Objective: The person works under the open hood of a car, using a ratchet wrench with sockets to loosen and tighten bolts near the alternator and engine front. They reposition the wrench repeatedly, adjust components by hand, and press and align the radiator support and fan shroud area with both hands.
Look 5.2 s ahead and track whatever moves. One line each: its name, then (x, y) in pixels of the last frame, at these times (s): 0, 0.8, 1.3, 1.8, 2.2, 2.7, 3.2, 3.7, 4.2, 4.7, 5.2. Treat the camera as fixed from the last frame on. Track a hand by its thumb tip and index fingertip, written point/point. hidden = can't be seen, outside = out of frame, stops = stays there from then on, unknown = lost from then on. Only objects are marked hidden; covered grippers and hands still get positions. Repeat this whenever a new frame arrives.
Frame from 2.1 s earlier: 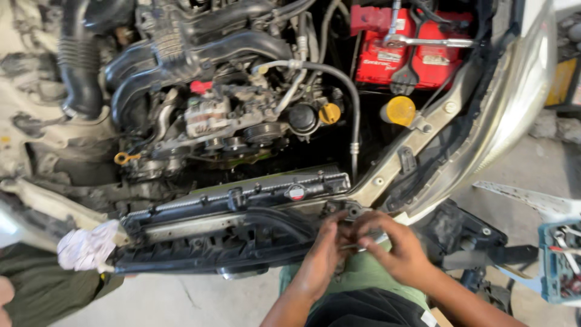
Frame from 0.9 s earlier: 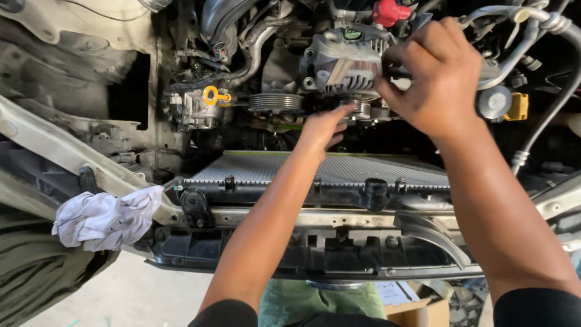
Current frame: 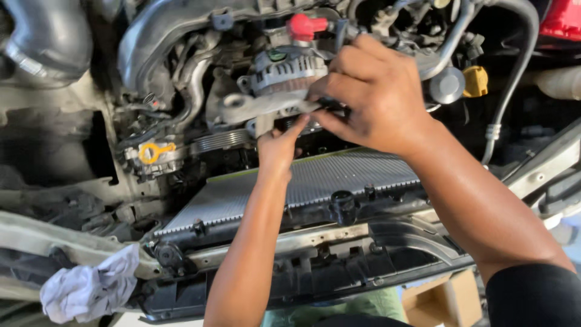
long grey metal bracket: (289, 102) (302, 108) (284, 104) (283, 125) (293, 115) stops
left hand: (303, 119)/(293, 119) (306, 103)/(278, 37) (305, 90)/(290, 33) (293, 169)/(255, 127) (281, 233)/(265, 208) (283, 229)/(268, 205) (314, 126)/(317, 130) (315, 127)/(315, 130) (316, 122)/(319, 126) (327, 122)/(324, 130) (364, 268)/(341, 235)
right hand: (320, 112)/(322, 91) (334, 120)/(344, 95) (329, 114)/(339, 87) (317, 130)/(332, 113) (380, 162)/(393, 156) (438, 219)/(448, 218) (452, 244)/(465, 233) (453, 243)/(464, 233) (456, 243)/(464, 235) (466, 249)/(478, 239) (483, 271)/(497, 272)

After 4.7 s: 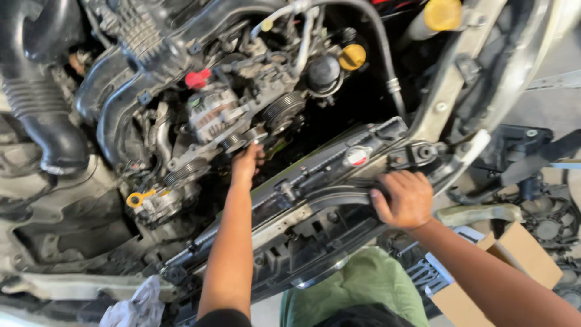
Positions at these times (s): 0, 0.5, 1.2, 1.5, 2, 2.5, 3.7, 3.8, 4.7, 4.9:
left hand: (257, 138)/(262, 145) (300, 233)/(271, 214) (302, 254)/(270, 232) (302, 254)/(272, 231) (299, 258)/(271, 235) (297, 259)/(270, 236) stops
right hand: (372, 191)/(379, 180) (388, 203)/(401, 200) (378, 204)/(391, 199) (377, 203)/(391, 200) (377, 202)/(387, 197) (375, 201)/(386, 196) (376, 201)/(387, 196) (374, 200)/(384, 193) (356, 197)/(371, 197) (356, 195)/(371, 197)

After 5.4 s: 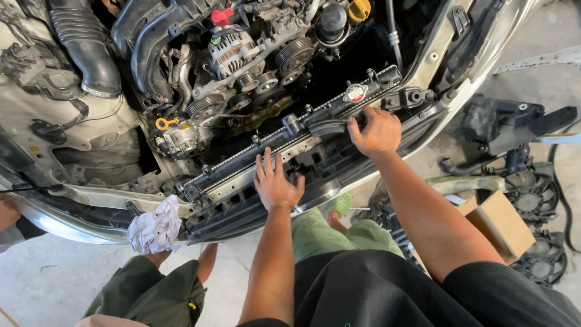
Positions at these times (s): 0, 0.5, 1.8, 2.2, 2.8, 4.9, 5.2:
left hand: (297, 175)/(278, 152) (296, 176)/(277, 152) (281, 65)/(285, 70) (286, 66)/(288, 69) (288, 67)/(287, 69) (340, 320)/(326, 302) (304, 306)/(288, 298)
right hand: (350, 119)/(364, 122) (349, 119)/(362, 123) (358, 107)/(374, 102) (361, 109)/(376, 106) (361, 109)/(376, 108) outside outside

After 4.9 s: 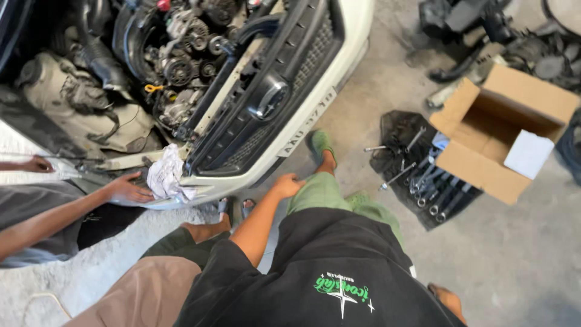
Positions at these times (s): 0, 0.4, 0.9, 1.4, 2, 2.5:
left hand: (310, 179)/(300, 176) (281, 186)/(271, 191) (282, 137)/(278, 141) (358, 135)/(357, 138) (373, 171)/(370, 170) (362, 167)/(359, 168)
right hand: (422, 278)/(418, 276) (443, 208)/(442, 214) (515, 137)/(483, 142) (418, 177)/(411, 180) (410, 152)/(408, 155) unknown

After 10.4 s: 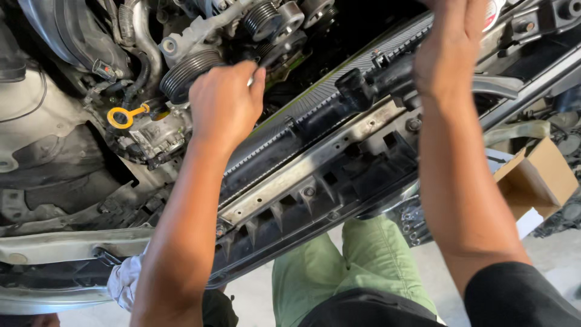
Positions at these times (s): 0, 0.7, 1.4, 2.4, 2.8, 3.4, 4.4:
silver wrench: (257, 74) (265, 52) (267, 42) (264, 40) (268, 30) (265, 29) hidden
left hand: (263, 73)/(250, 85) (276, 46)/(266, 50) (270, 41)/(257, 55) (259, 43)/(241, 62) (270, 37)/(255, 54) (270, 31)/(258, 54) (280, 24)/(267, 43)
right hand: outside (405, 42)/(407, 45) (382, 51)/(397, 54) (374, 42)/(398, 50) (375, 33)/(396, 41) (374, 17)/(394, 31) (361, 20)/(377, 16)

